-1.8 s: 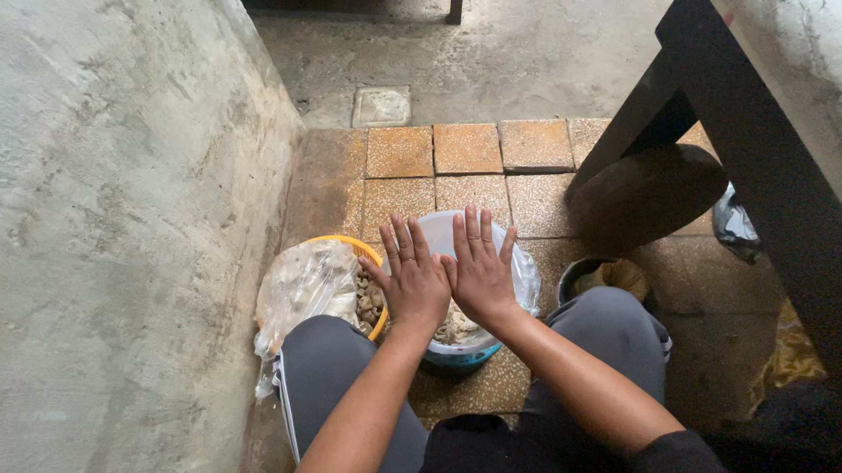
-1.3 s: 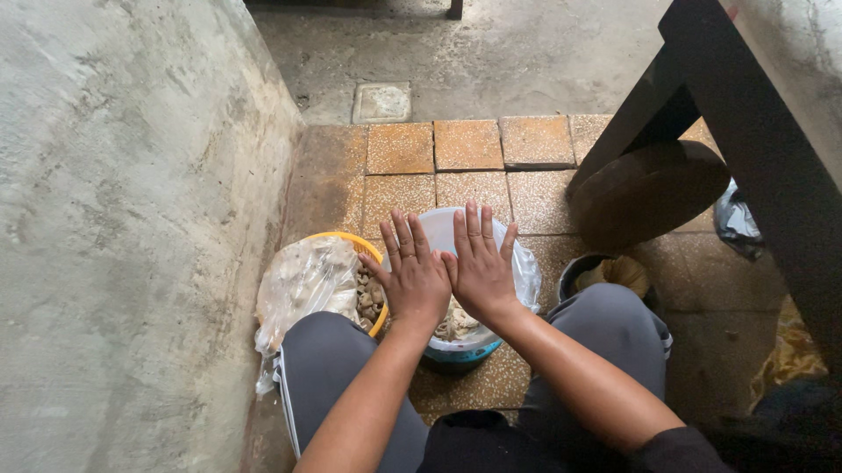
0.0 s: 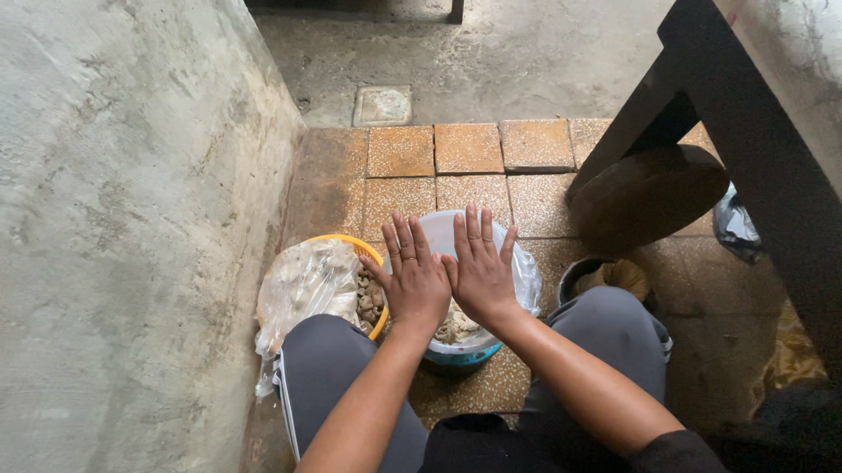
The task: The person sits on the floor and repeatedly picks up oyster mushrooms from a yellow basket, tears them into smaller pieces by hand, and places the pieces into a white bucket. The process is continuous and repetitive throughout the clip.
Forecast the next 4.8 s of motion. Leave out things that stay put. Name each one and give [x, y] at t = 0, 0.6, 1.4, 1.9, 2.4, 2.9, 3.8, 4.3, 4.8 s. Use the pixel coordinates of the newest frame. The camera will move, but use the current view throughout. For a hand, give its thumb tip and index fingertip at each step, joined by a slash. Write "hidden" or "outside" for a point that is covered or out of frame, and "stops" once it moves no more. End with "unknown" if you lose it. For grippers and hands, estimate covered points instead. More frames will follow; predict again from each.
pale oyster mushroom piece: hidden hidden hidden hidden hidden hidden [437, 290] [450, 252] [447, 258]
left hand: [439, 258]/[408, 220] [438, 258]/[409, 220] [437, 254]/[421, 227] [307, 335]/[279, 305] [349, 359]/[325, 336] [351, 348]/[320, 316] [388, 333]/[320, 271] [395, 284]/[370, 241] [391, 235]/[369, 186]
right hand: [445, 258]/[463, 216] [445, 258]/[464, 216] [453, 256]/[453, 228] [490, 249]/[496, 223] [504, 242]/[514, 215] [479, 277]/[488, 245] [450, 308]/[442, 303] [460, 259]/[460, 238] [459, 265]/[461, 253]

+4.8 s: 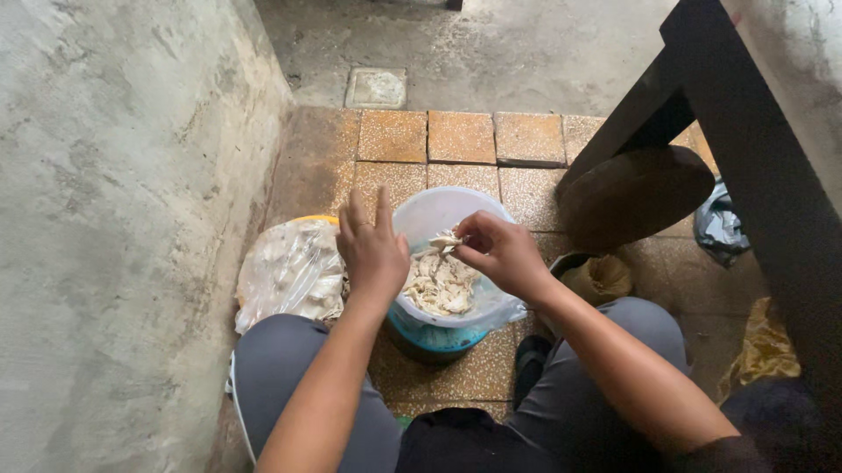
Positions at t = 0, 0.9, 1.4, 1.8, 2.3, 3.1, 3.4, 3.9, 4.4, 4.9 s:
pale oyster mushroom piece: [446, 242] [452, 244] [441, 243] [429, 239] [448, 246] [447, 243] [447, 244] [451, 251] stops
left hand: [390, 214]/[373, 160] [451, 259]/[456, 234] [445, 249]/[447, 235] [438, 245]/[431, 239] [443, 242]/[444, 234] [439, 243]/[440, 229] [438, 254]/[441, 236] [450, 255]/[452, 249] stops
right hand: [458, 250]/[461, 238] [470, 249]/[468, 242] [477, 244]/[478, 251] [473, 252]/[479, 254] [460, 250]/[462, 253] [462, 252]/[462, 250] [466, 251]/[462, 250] [462, 255]/[459, 255] stops

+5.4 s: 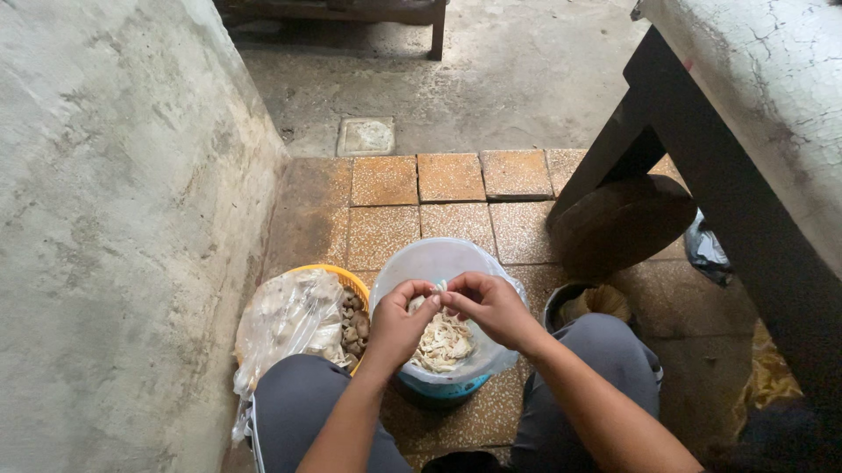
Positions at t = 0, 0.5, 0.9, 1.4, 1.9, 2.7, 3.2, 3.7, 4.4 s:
pale oyster mushroom piece: [438, 292] [434, 292] [425, 288] [435, 293] [435, 292] [438, 292] [417, 299] [437, 290] [443, 295]
left hand: [435, 298]/[434, 294] [434, 294]/[434, 287] [427, 287]/[426, 283] [433, 297]/[434, 290] [434, 295]/[435, 289] [436, 295]/[440, 292] [426, 306]/[420, 272] [437, 300]/[425, 269] [442, 304]/[444, 283]

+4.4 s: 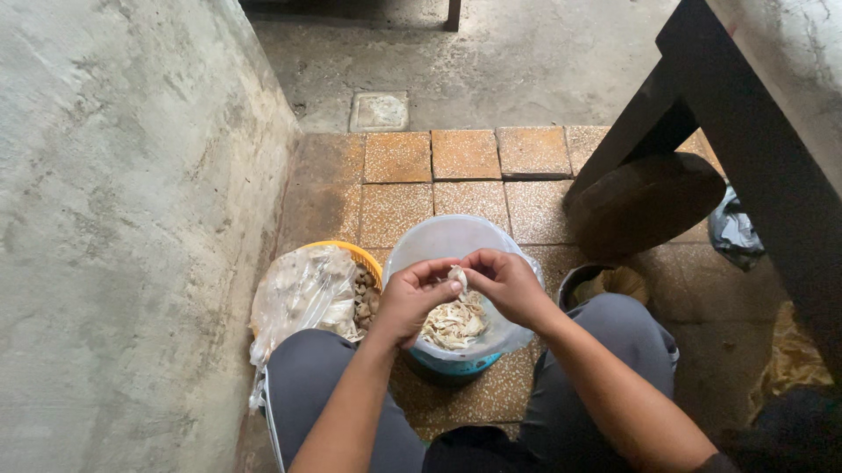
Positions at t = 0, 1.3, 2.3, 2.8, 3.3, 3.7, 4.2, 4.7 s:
pale oyster mushroom piece: [457, 277] [449, 274] [427, 271] [434, 267] [447, 277] [430, 268] [449, 275] [440, 274]
left hand: [455, 286]/[457, 264] [451, 284]/[451, 270] [438, 276]/[437, 270] [438, 272]/[436, 256] [450, 280]/[452, 271] [439, 268]/[439, 260] [453, 280]/[453, 274] [449, 278]/[439, 277]

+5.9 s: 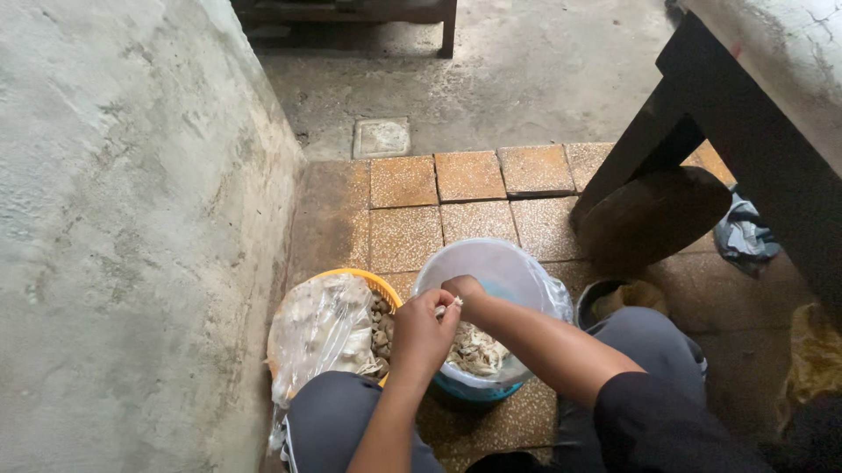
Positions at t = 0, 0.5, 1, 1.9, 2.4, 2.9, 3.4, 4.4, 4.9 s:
pale oyster mushroom piece: [450, 305] [453, 307] [467, 298] [468, 300] [470, 300] [462, 294] [460, 297] [472, 288] [480, 287]
left hand: [455, 306]/[451, 304] [456, 304]/[451, 302] [468, 303]/[460, 302] [473, 307]/[456, 277] [471, 306]/[457, 276] [463, 294]/[449, 267] [469, 296]/[459, 271] [471, 297]/[463, 266] [477, 297]/[461, 256]
right hand: [446, 314]/[449, 308] [477, 307]/[468, 303] [477, 299]/[473, 296] [477, 301]/[473, 297] [478, 305]/[477, 306] [490, 287]/[486, 294] [488, 288]/[484, 291] [497, 291]/[494, 284] [496, 274]/[486, 285]

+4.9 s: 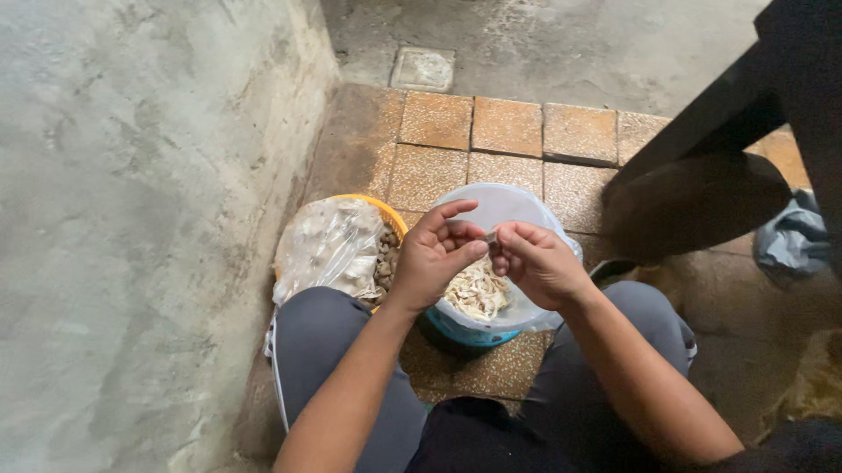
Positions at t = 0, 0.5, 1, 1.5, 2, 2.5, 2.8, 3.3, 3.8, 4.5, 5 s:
clump of white oyster mushroom strips: hidden hidden hidden hidden hidden hidden [328, 264] [307, 266] [386, 230] [467, 236] [451, 227]
left hand: [484, 248]/[475, 203] [220, 262]/[219, 232] [324, 288]/[304, 302] [335, 209]/[346, 207] [337, 252]/[329, 246] [339, 285]/[335, 268] [340, 300]/[332, 272] [316, 265]/[306, 252] [393, 241]/[391, 220] [470, 251]/[461, 209] [455, 229]/[461, 209]
right hand: [508, 229]/[495, 238] [502, 276]/[494, 265] [478, 250]/[479, 241] [337, 229]/[357, 222] [369, 224]/[384, 226] [378, 227]/[389, 230] [389, 250]/[386, 227] [491, 266]/[489, 250] [498, 248]/[489, 233] [504, 267]/[504, 245] [517, 250]/[513, 249]

